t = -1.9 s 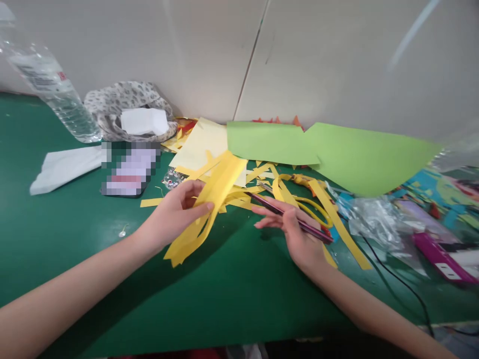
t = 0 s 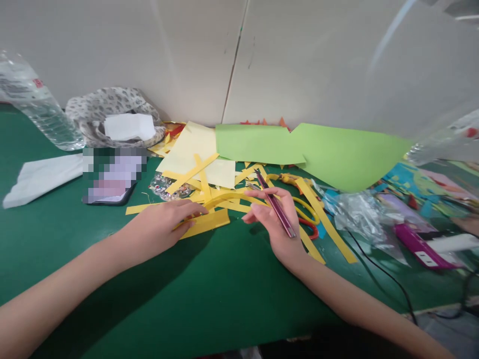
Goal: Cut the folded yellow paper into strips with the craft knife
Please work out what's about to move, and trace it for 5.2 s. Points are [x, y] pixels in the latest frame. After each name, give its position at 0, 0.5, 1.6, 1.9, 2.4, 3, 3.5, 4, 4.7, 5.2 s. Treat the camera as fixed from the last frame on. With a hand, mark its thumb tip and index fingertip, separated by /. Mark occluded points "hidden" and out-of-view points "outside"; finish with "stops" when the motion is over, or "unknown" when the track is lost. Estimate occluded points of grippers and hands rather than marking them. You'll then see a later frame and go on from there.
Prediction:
purple craft knife: [275, 204] [280, 206] [262, 212] [266, 217] [257, 216] [251, 215] [273, 217] [252, 219] [253, 219] [267, 220]
left hand: [191, 219]/[204, 216] [194, 223]/[200, 211] [189, 223]/[190, 221] [187, 218]/[191, 217] [187, 224]/[190, 212] [186, 221]/[191, 227] [189, 217]/[188, 221] stops
right hand: [255, 205]/[265, 196] [288, 191]/[269, 194] [253, 210]/[249, 212] [255, 214]/[256, 217] [242, 214]/[247, 220] [237, 214]/[238, 217] [259, 211]/[258, 216] [237, 218]/[236, 221] [239, 217]/[240, 222] [254, 218]/[255, 223]

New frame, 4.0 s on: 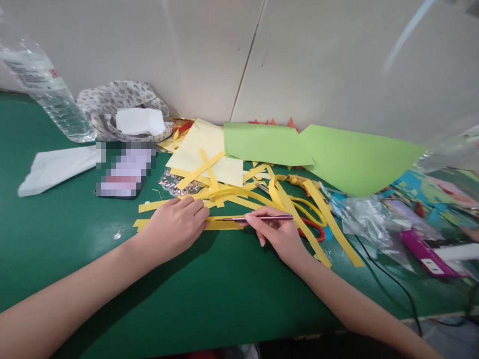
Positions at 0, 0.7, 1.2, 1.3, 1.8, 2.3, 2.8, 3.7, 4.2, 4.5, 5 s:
purple craft knife: [262, 218] [263, 219] [277, 221] [278, 220] [286, 218] [269, 221] [262, 220] [298, 213] [268, 204] [267, 213] [263, 213]
folded yellow paper: [202, 224] [201, 224] [200, 224] [200, 223] [200, 223] [199, 222] [198, 222] [200, 222] [209, 246] [200, 257] [215, 283]
cut yellow paper strip: hidden hidden hidden hidden hidden hidden hidden hidden [249, 262] [257, 270] [248, 291]
left hand: [206, 218]/[199, 220] [196, 213]/[199, 220] [198, 213]/[200, 219] [199, 213]/[200, 219] [198, 213]/[200, 220] [200, 213]/[202, 217] [201, 214]/[202, 217] [202, 213]/[201, 218] [223, 223]/[231, 211] [227, 221]/[226, 216] [231, 230]/[220, 236]
right hand: [248, 217]/[246, 221] [249, 217]/[249, 221] [264, 218]/[265, 223] [265, 218]/[266, 223] [276, 214]/[277, 220] [252, 220]/[251, 225] [246, 219]/[246, 224] [281, 206]/[280, 209] [244, 217]/[262, 215] [241, 222]/[260, 222] [236, 226]/[257, 223]

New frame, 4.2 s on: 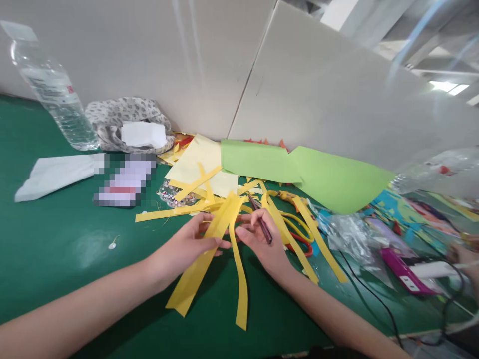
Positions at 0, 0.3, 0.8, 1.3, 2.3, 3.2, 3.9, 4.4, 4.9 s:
purple craft knife: [260, 218] [258, 227] [255, 227] [256, 228] [255, 231] [261, 230] [284, 216] [263, 223] [260, 214]
folded yellow paper: [204, 257] [194, 268] [207, 295] [228, 298] [241, 305] [244, 286] [227, 265] [210, 233] [176, 266]
cut yellow paper strip: [241, 274] [249, 282] [240, 303] [247, 310] [257, 311] [256, 290] [250, 256] [251, 246] [251, 246]
left hand: [217, 235]/[225, 224] [221, 233]/[220, 228] [225, 242]/[214, 247] [226, 242]/[226, 238] [225, 240]/[215, 247] [229, 242]/[222, 236] [217, 224]/[213, 216] [196, 211]/[188, 204] [172, 254]/[168, 255]
right hand: [238, 229]/[254, 229] [234, 235]/[252, 235] [230, 238]/[249, 236] [230, 240]/[250, 237] [232, 244]/[252, 242] [233, 240]/[255, 240] [255, 218]/[276, 223] [241, 233]/[258, 236] [245, 225]/[244, 220]

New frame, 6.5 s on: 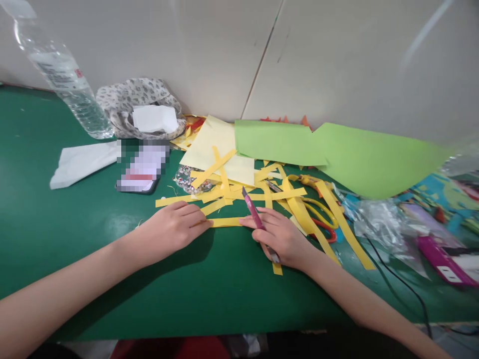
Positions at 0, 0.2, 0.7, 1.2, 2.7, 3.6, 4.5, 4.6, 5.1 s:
purple craft knife: [259, 223] [262, 220] [290, 208] [306, 209] [261, 226] [260, 226] [255, 226] [259, 224] [285, 215]
folded yellow paper: [223, 222] [222, 223] [233, 218] [237, 220] [236, 231] [237, 230] [238, 230] [239, 229] [244, 224]
left hand: [200, 227]/[210, 225] [199, 228]/[209, 228] [196, 221]/[209, 222] [187, 202]/[194, 195] [206, 227]/[206, 230] stops
right hand: [262, 233]/[256, 245] [264, 229]/[258, 240] [276, 221]/[276, 223] [292, 211]/[288, 203] [255, 221]/[257, 230] [250, 221]/[257, 229] [250, 220]/[255, 227] [252, 219]/[259, 225] [276, 209]/[286, 218]

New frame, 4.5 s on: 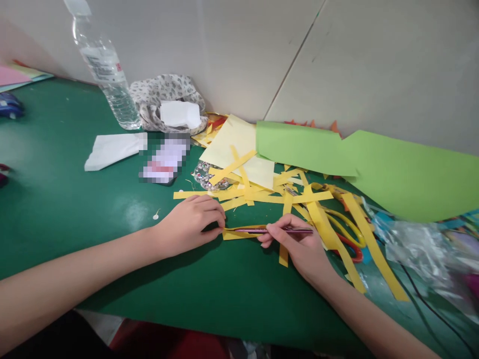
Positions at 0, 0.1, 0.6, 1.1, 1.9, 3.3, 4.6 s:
purple craft knife: [273, 231] [278, 230] [307, 225] [273, 230] [273, 233] [273, 233] [277, 231]
right hand: [268, 225]/[273, 233] [271, 223]/[277, 232] [297, 217]/[308, 228] [271, 223]/[277, 231] [262, 232]/[271, 236] [265, 231]/[273, 236] [270, 227]/[280, 234]

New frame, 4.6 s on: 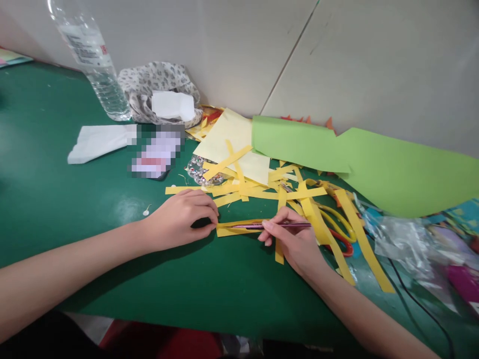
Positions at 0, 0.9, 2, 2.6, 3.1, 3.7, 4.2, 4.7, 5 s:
purple craft knife: [271, 226] [326, 215] [291, 222] [289, 223] [287, 224] [339, 208] [311, 208] [294, 240] [285, 232]
folded yellow paper: [249, 227] [245, 162] [247, 172] [245, 187] [250, 196] [266, 207] [247, 207] [245, 225] [248, 225]
left hand: [215, 223]/[215, 227] [211, 181]/[207, 186] [244, 227]/[236, 237] [246, 231]/[238, 239] [244, 232]/[239, 240] [235, 224]/[226, 231] [214, 210]/[213, 214] [216, 213]/[213, 217] [219, 217]/[220, 215]
right hand: [263, 222]/[274, 229] [341, 219]/[314, 215] [262, 232]/[285, 229] [260, 231]/[284, 227] [260, 238]/[282, 230] [339, 203]/[334, 213] [361, 214]/[315, 207] [283, 242]/[281, 237] [273, 234]/[268, 230]

